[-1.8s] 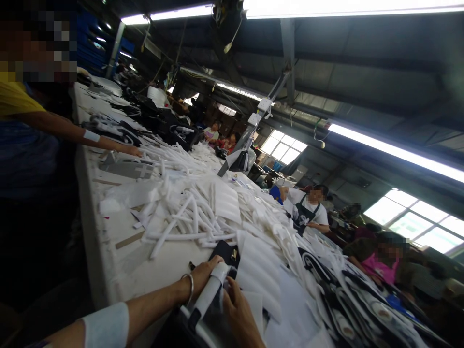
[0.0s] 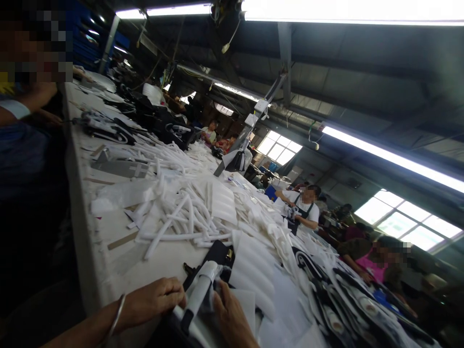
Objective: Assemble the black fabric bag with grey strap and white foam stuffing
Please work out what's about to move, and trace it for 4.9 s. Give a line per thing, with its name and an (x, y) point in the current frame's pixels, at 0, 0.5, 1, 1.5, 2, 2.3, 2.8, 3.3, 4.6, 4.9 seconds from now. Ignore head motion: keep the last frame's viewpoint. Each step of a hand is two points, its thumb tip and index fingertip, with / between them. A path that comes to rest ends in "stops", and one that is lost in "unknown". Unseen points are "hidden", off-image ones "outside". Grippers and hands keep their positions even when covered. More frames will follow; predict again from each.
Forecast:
black fabric bag with wrapped straps: (197, 314) (196, 316) (196, 311) (195, 310) (196, 311) (196, 309) (200, 309) (196, 310) (199, 312) (202, 301)
left hand: (187, 298)/(184, 310) (178, 337)/(182, 320) (173, 304)/(177, 324) (172, 320)/(181, 325) (184, 313)/(179, 326) (192, 297)/(181, 312) (205, 293)/(189, 308) (163, 288)/(171, 280) unknown
right hand: (216, 294)/(217, 280) (215, 295)/(218, 281) (215, 294)/(217, 279) (215, 294)/(216, 280) (216, 294)/(215, 281) (215, 292)/(213, 281) (218, 287)/(214, 286) (217, 287)/(214, 281) (221, 286)/(217, 282) (223, 281)/(220, 278)

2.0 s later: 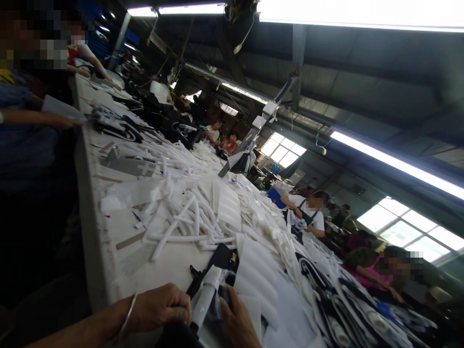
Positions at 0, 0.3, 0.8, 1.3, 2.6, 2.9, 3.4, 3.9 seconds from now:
black fabric bag with wrapped straps: (203, 317) (203, 316) (207, 315) (202, 315) (205, 317) (208, 306) (204, 306) (204, 312)
white foam sheet: (241, 314) (243, 314) (244, 316) (243, 316) (234, 321) (234, 312) stops
left hand: (194, 320)/(187, 333) (202, 304)/(189, 319) (213, 300)/(197, 315) (169, 291)/(176, 283) unknown
right hand: (222, 300)/(220, 286) (221, 297)/(219, 286) (224, 293)/(220, 291) (224, 293)/(220, 286) (227, 291)/(223, 287) (228, 287)/(225, 282) stops

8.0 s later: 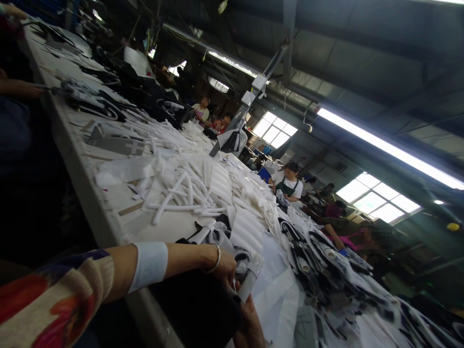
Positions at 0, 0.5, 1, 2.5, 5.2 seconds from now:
black fabric bag with wrapped straps: (204, 288) (204, 290) (201, 271) (201, 271) (206, 291)
white foam sheet: (228, 253) (221, 249) (218, 252) (219, 251) (227, 250)
left hand: (226, 295)/(224, 291) (233, 296)/(229, 292) (238, 314)/(229, 293) (229, 325)/(227, 300) (223, 304)/(226, 295)
right hand: (239, 303)/(237, 283) (237, 296)/(231, 278) (231, 296)/(231, 283) (240, 295)/(234, 278) (235, 311)/(236, 318)

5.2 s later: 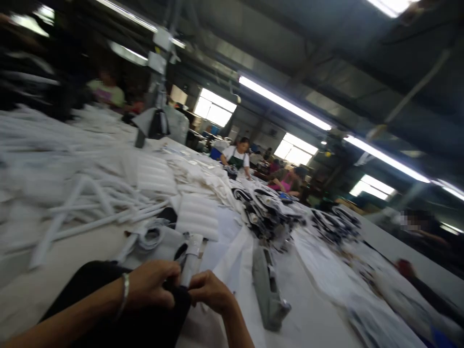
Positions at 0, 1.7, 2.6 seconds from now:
black fabric bag with wrapped straps: (141, 304) (125, 331) (125, 336)
white foam sheet: (165, 246) (137, 289) (135, 293)
left hand: (168, 302)/(172, 291) outside/(154, 337) outside

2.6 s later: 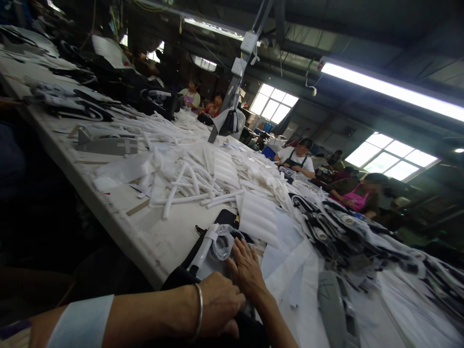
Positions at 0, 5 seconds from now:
black fabric bag with wrapped straps: (214, 290) (215, 225)

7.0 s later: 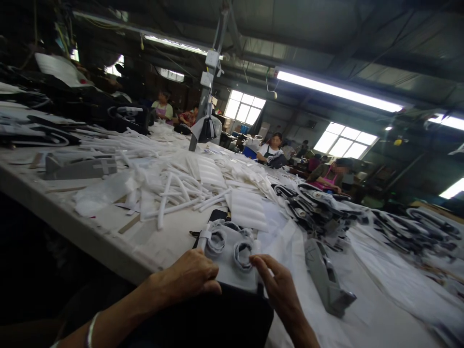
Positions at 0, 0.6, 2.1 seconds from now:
black fabric bag with wrapped straps: (225, 290) (221, 275) (217, 236)
white foam sheet: (228, 263) (223, 267) (218, 231)
left hand: (219, 289)/(209, 284) (227, 222)/(227, 223) (218, 209)/(221, 204)
right hand: (253, 259)/(247, 263) (246, 227)/(244, 224) (222, 211)/(226, 221)

